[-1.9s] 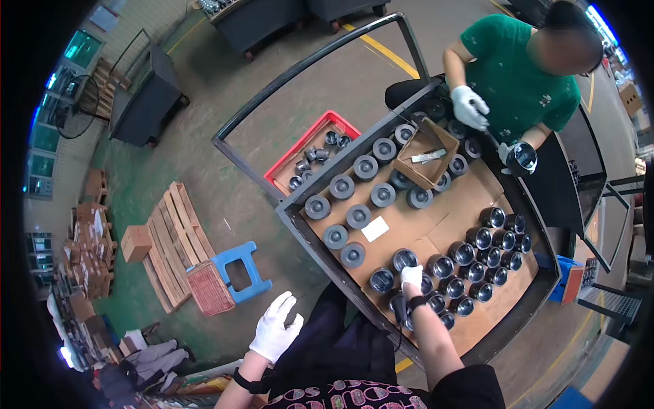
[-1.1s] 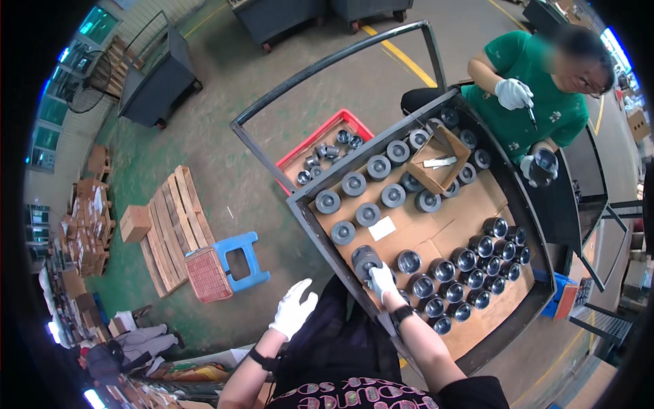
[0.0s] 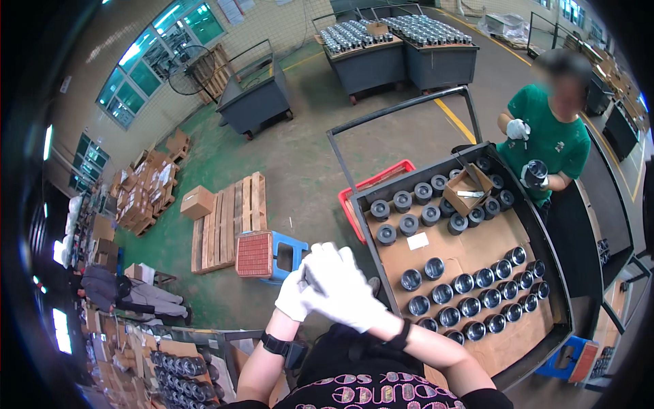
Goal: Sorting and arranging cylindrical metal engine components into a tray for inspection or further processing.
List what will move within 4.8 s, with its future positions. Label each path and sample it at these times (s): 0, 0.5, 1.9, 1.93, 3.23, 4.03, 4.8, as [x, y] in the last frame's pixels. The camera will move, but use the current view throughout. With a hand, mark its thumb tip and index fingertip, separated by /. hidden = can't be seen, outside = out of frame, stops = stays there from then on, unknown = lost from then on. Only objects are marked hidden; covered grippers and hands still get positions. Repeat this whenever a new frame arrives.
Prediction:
dark metal piston: [313, 274] [321, 263] [323, 270] [327, 268] [347, 169] [340, 149] [330, 173]
flat white hand tool: [470, 193] [470, 193] [470, 193] [470, 193] [436, 191] [394, 213] [389, 245]
left hand: [302, 262]/[318, 258] [302, 255]/[314, 250] [323, 249]/[348, 249] [325, 250]/[347, 247] [325, 215]/[326, 219] [323, 205]/[331, 209] [309, 213]/[319, 222]
right hand: [311, 290]/[313, 264] [324, 293]/[324, 267] [361, 280]/[343, 271] [362, 278]/[346, 269] [443, 195]/[444, 194] [400, 197]/[400, 196] [386, 230]/[391, 239]

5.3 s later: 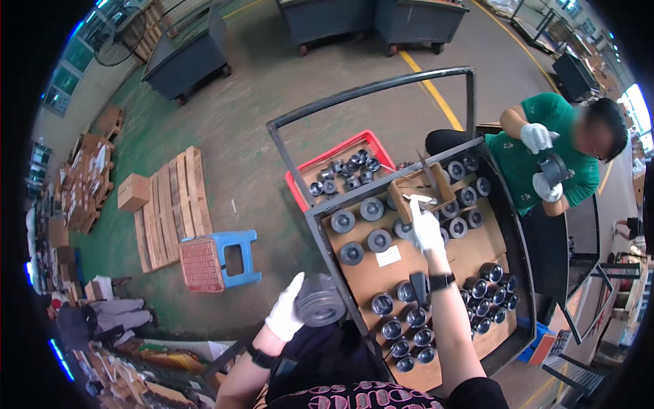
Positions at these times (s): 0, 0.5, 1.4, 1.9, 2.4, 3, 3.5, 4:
dark metal piston: [319, 300] [351, 329] [362, 383] [341, 380] [356, 400] [380, 298] [426, 286] [428, 282]
left hand: [296, 275]/[320, 279] [329, 308]/[335, 299] [322, 355]/[324, 336] [332, 359]/[302, 317] [362, 393]/[345, 381] [352, 338]/[357, 300] [304, 289]/[304, 270] [300, 297]/[300, 283]
right hand: [413, 202]/[413, 217] [366, 314]/[332, 319] [343, 372]/[386, 343] [364, 373]/[361, 336] [377, 337]/[346, 324] [384, 299]/[382, 288] [429, 291]/[431, 293] [351, 258]/[353, 259]

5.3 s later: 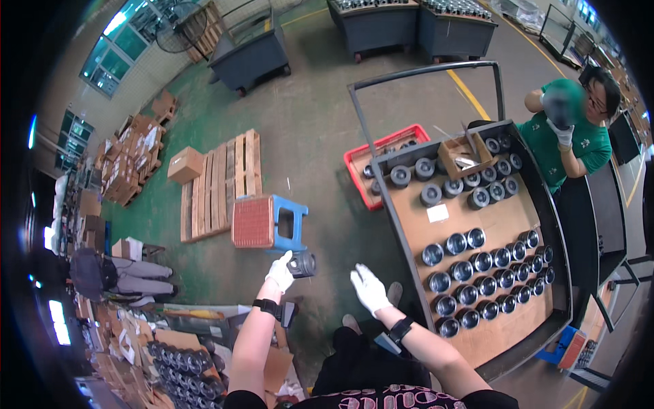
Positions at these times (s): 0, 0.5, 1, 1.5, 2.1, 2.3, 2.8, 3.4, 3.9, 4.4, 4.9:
dark metal piston: [300, 264] [281, 287] [268, 287] [282, 280] [281, 267] [284, 276] [290, 276] [277, 279] [311, 289] [366, 267] [382, 254]
left hand: [298, 256]/[305, 258] [266, 274]/[281, 270] [259, 269]/[271, 263] [267, 261]/[277, 266] [262, 253]/[273, 257] [261, 254]/[274, 257] [267, 260]/[282, 257] [293, 280]/[291, 268] [295, 269]/[309, 265] [340, 274]/[333, 246] [341, 291]/[334, 247]
right hand: [354, 274]/[361, 264] [287, 335]/[283, 325] [281, 302]/[282, 285] [322, 297]/[311, 279] [327, 296]/[327, 288] [321, 295]/[306, 271] [309, 294]/[320, 293] [336, 314]/[345, 308] [327, 308]/[313, 293] [375, 277]/[359, 262] [388, 266]/[370, 249]

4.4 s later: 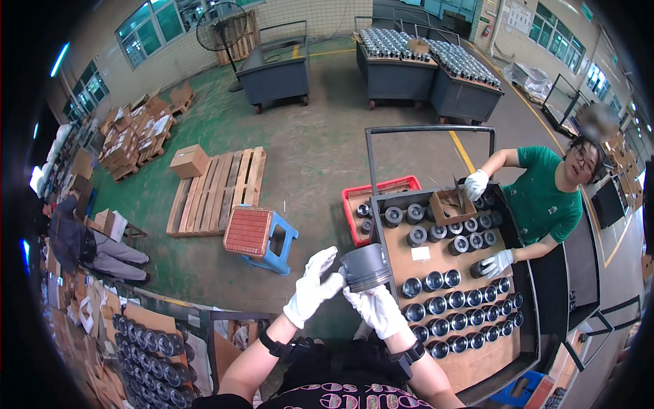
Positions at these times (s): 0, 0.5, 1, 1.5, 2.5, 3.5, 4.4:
dark metal piston: [365, 268] [379, 259] [378, 260] [404, 270] [463, 279] [470, 277] [470, 277]
dark metal piston: [417, 236] [417, 236] [417, 236] [417, 236] [417, 236] [415, 244] [422, 254]
left hand: [338, 275]/[335, 251] [333, 293]/[336, 252] [354, 260]/[366, 249] [396, 286]/[385, 252] [364, 254]/[366, 237] [358, 253]/[358, 244] [409, 243]/[411, 242]
right hand: [367, 281]/[353, 270] [380, 273]/[364, 260] [384, 278]/[403, 243] [418, 273]/[414, 254] [463, 289]/[463, 290] [409, 254]/[410, 255] [418, 271]/[400, 255]

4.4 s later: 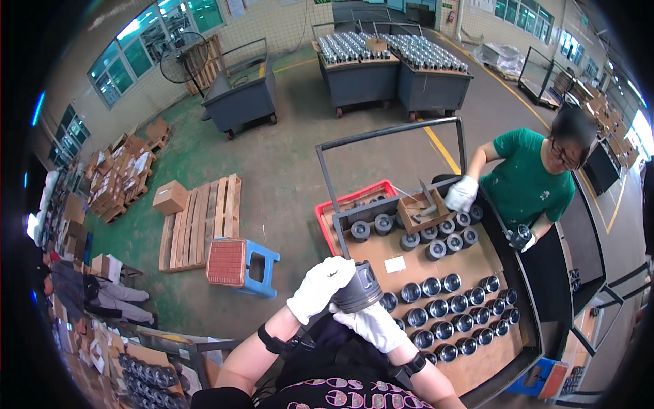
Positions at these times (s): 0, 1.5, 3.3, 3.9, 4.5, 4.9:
dark metal piston: [356, 287] [362, 304] [382, 278] stops
dark metal piston: [410, 240] [410, 240] [372, 274] [350, 293] [345, 284] [336, 285]
left hand: [347, 273]/[353, 270] [356, 311]/[362, 276] [344, 269]/[343, 269] [342, 275]/[349, 268] [330, 277]/[351, 264] [334, 276]/[353, 263]
right hand: [360, 302]/[347, 284] [361, 301]/[358, 291] [377, 289]/[374, 282] [352, 306]/[340, 289] [357, 298]/[378, 266] [342, 305]/[366, 269]

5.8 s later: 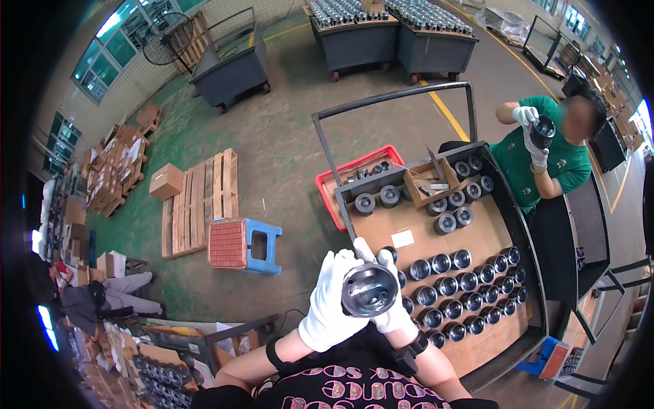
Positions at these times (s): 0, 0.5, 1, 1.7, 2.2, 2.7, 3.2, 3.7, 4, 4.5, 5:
dark metal piston: [369, 290] [358, 281] [343, 272] [382, 236] [412, 256] [411, 246] stops
dark metal piston: [365, 203] [365, 203] [365, 203] [365, 203] [365, 203] [368, 212] [354, 232] [285, 288] [252, 316] [213, 329] [213, 325]
left hand: [372, 305]/[344, 257] [364, 298]/[335, 243] [356, 297]/[324, 238] [344, 261]/[342, 228] [322, 237]/[322, 226] [309, 250]/[307, 241] [312, 252]/[310, 248] [279, 285]/[283, 283] [259, 312]/[261, 311] [193, 324]/[204, 319] [196, 321]/[203, 314]
right hand: [389, 255]/[357, 246] [384, 255]/[352, 252] [389, 257]/[365, 244] [384, 241]/[383, 236] [407, 263]/[412, 261] [369, 218]/[370, 222] [361, 240]/[368, 229] [302, 292]/[297, 269] [288, 299]/[293, 282] [283, 349]/[290, 335] [256, 346]/[260, 329]

